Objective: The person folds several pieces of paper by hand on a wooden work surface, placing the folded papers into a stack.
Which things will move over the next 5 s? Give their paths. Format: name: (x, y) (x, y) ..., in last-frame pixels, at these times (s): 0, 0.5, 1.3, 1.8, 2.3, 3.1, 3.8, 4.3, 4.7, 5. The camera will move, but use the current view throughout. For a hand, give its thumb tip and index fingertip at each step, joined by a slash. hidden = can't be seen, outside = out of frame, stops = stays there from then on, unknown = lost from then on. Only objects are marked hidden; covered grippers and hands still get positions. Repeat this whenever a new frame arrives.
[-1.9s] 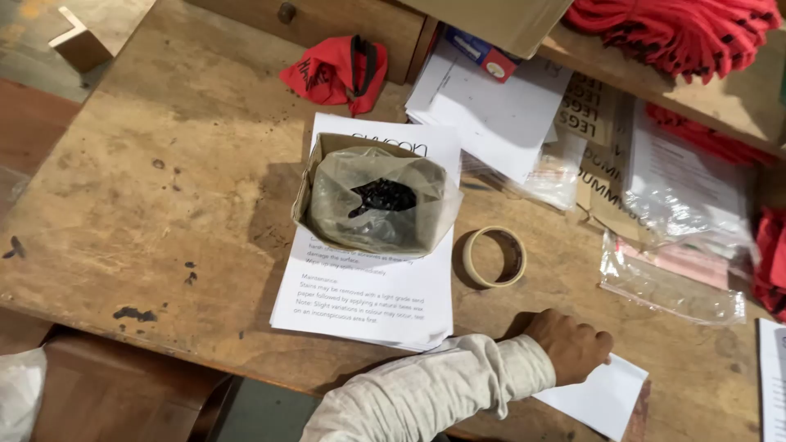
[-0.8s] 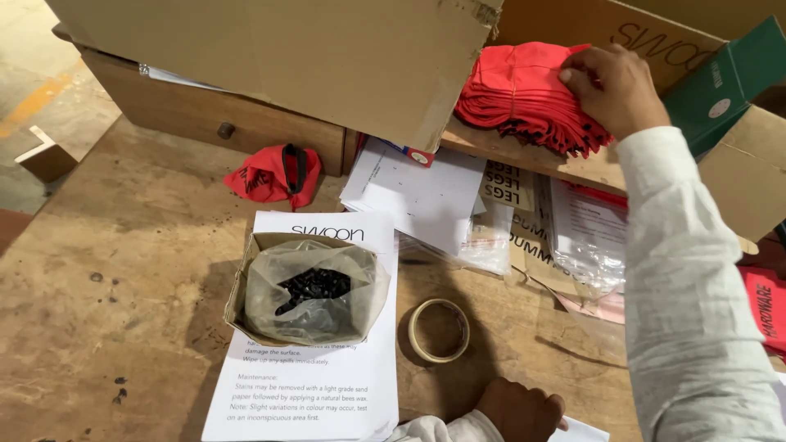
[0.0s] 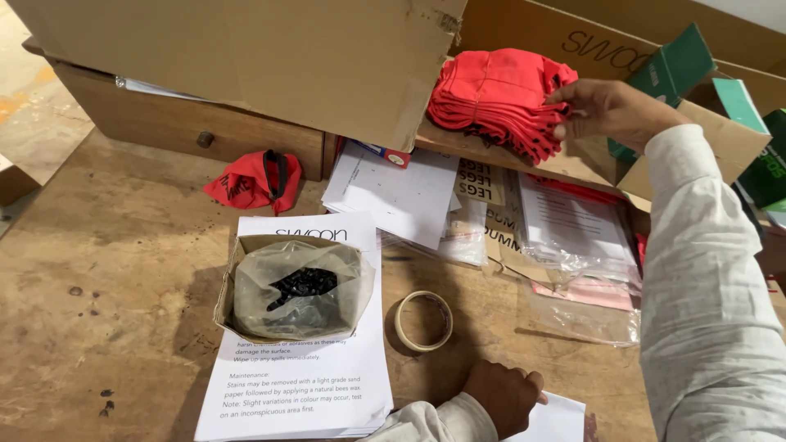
folded white paper: (553, 420) (552, 424) (551, 426) (548, 431) (542, 432) (546, 433) (546, 430) (541, 432) stops
red HARDWARE zip pouch: hidden hidden hidden hidden hidden (552, 78) (554, 75) (557, 74) (571, 89) (583, 98)
bundle of red pouches: (501, 98) (510, 102) (514, 104) (524, 104) (517, 101) (517, 106) (510, 107) (506, 107) (514, 104) (516, 105)
right hand: (555, 131)/(547, 110) (545, 139)/(566, 121) (525, 139)/(525, 102) (534, 127)/(536, 104) (501, 189)/(503, 131) (562, 91)/(573, 86) (590, 74)/(599, 70) (609, 71)/(607, 68) (612, 104)/(606, 114) (611, 118)/(602, 107)

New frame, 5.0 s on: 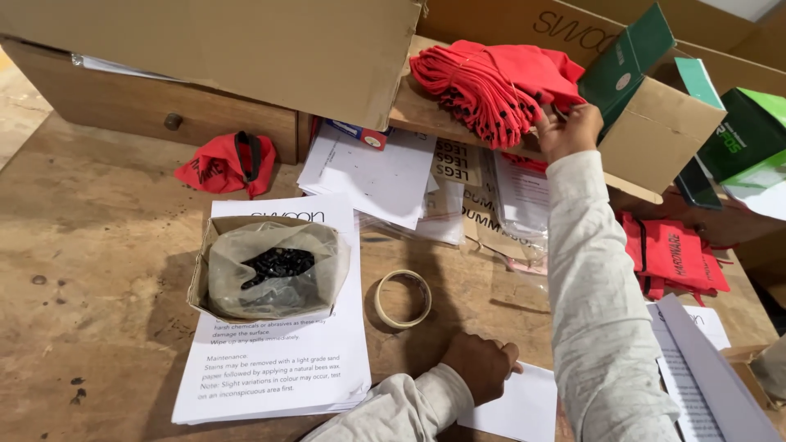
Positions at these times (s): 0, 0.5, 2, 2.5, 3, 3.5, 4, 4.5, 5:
folded white paper: (517, 404) (508, 413) (528, 441) (499, 386) (511, 431) (502, 366) (520, 374) (605, 315) (540, 328)
red HARDWARE zip pouch: (553, 80) (563, 293) (533, 306) (526, 314) (531, 316) (485, 306) (479, 286) (489, 293) (491, 291)
bundle of red pouches: (489, 88) (475, 107) hidden hidden hidden hidden hidden hidden hidden
left hand: (512, 367)/(502, 365) (503, 376)/(498, 372) (517, 404)/(515, 398) (477, 347)/(474, 345) (520, 386)/(525, 377) (492, 329)/(464, 297) (489, 340)/(452, 287) (503, 342)/(453, 296) (496, 338)/(464, 296)
right hand: (579, 99)/(570, 88) (577, 242)/(590, 232) (542, 304)/(553, 263) (539, 331)/(547, 311) (508, 339)/(518, 316) (505, 353)/(497, 329) (568, 353)/(547, 319) (608, 352)/(604, 330) (520, 356)/(514, 334)

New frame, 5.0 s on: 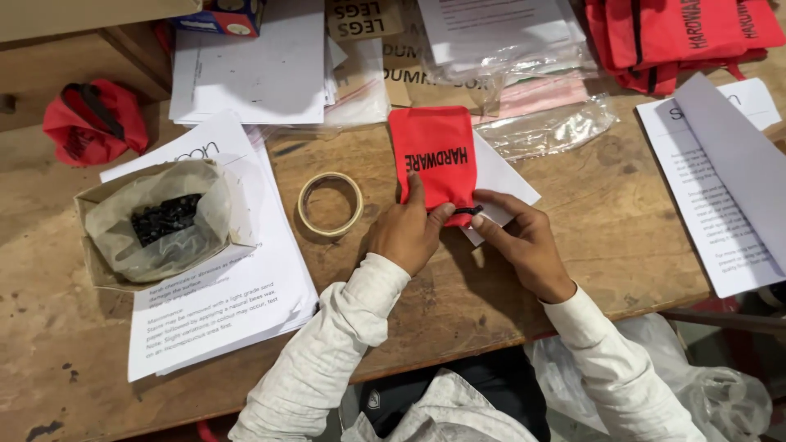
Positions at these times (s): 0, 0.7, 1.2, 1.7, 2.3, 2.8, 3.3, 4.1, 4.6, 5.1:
folded white paper: (499, 184) (503, 179) (495, 181) (489, 184) (514, 176) (534, 229) (524, 240) (493, 263) (480, 276) (490, 257)
red HARDWARE zip pouch: (435, 160) (433, 159) (422, 165) (415, 168) (441, 174) (411, 180) (412, 188) (405, 181) (414, 174) (445, 185)
left hand: (451, 210)/(411, 174) (475, 226)/(472, 202) (461, 213)/(455, 210) (457, 217)/(453, 208) (438, 233)/(434, 211) (447, 229)/(438, 231) (451, 232)/(443, 234) (455, 220)/(448, 218) (474, 215)/(478, 208) (452, 233)/(451, 217)
right hand: (477, 223)/(472, 198) (475, 227)/(479, 184) (470, 227)/(471, 195) (471, 223)/(468, 197) (494, 208)/(494, 192) (551, 260)/(561, 228) (514, 272)/(533, 242) (487, 289)/(484, 270) (481, 310)/(467, 282) (490, 274)/(494, 240)

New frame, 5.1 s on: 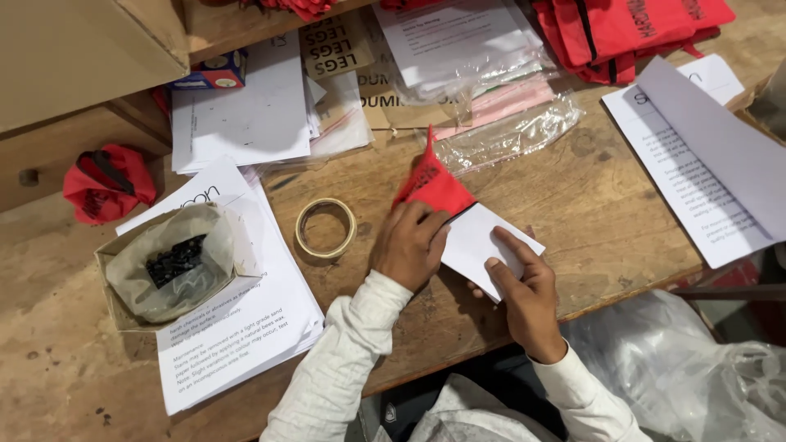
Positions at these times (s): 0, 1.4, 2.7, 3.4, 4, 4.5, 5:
folded white paper: (486, 249) (487, 258) (526, 247) (493, 270) (517, 251) (512, 281) (508, 273)
red HARDWARE zip pouch: (432, 188) (444, 187) (490, 194) (445, 201) (478, 198) (481, 220) (481, 223)
left hand: (445, 232)/(442, 216) (451, 216)/(452, 199) (471, 253)/(466, 218) (467, 251)/(461, 232) (463, 261)/(475, 240) (472, 279)/(486, 263) (472, 266)/(478, 253)
right hand: (488, 265)/(488, 233) (486, 282)/(472, 263) (510, 253)/(513, 229) (487, 290)/(468, 276) (501, 255)/(496, 244) (511, 309)/(582, 243) (504, 297)/(562, 229)

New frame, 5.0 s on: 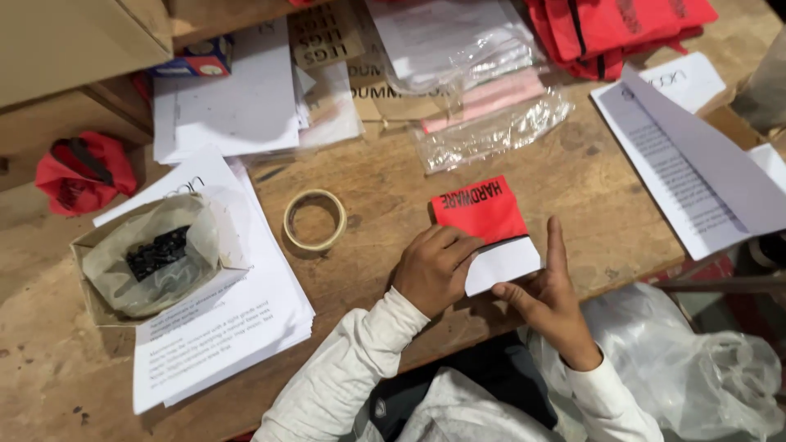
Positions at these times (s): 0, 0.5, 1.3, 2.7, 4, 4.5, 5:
folded white paper: (504, 264) (504, 264) hidden (478, 264) hidden hidden hidden
red HARDWARE zip pouch: (479, 212) (477, 205) (474, 224) (457, 217) (627, 6) outside (595, 1)
left hand: (470, 255)/(476, 242) (488, 274)/(487, 248) (489, 292)/(501, 270) (466, 261)/(461, 253) (481, 267)/(470, 224) (481, 273)/(473, 235) (478, 274)/(470, 233)
right hand: (500, 288)/(557, 220) (506, 296)/(536, 236) (505, 286)/(539, 239) (485, 274)/(499, 226) (597, 41)/(614, 13) (585, 26)/(597, 5) (548, 66)/(554, 7)

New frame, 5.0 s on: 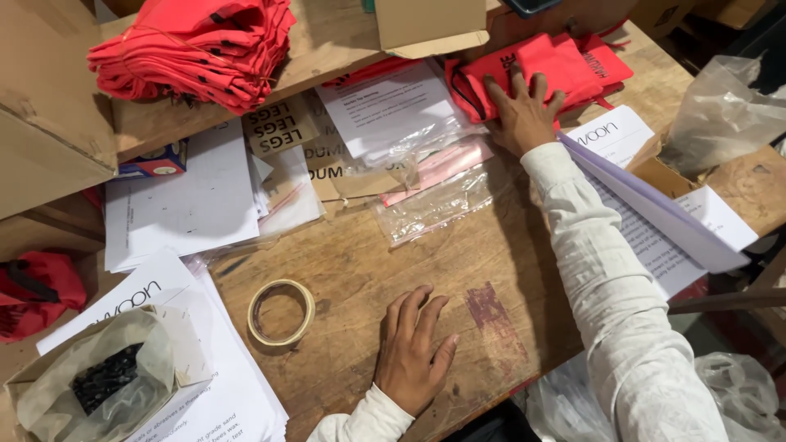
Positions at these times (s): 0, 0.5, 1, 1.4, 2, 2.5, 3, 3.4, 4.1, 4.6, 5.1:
red HARDWARE zip pouch: (522, 71) (528, 72) (554, 63) (555, 66) (542, 74) stops
black smartphone: (531, 5) (531, 5) (531, 5) (531, 5) (531, 5) (531, 5) outside outside (549, 61) (509, 127) (509, 127)
right hand: (493, 125)/(488, 76) (482, 130)/(506, 70) (513, 107)/(526, 65) (515, 120)/(534, 60) (561, 91)/(576, 51) (556, 18)/(567, 1) outside (574, 24)/outside (531, 74)/(558, 73) (469, 361)/(436, 357) (452, 302)/(438, 284)

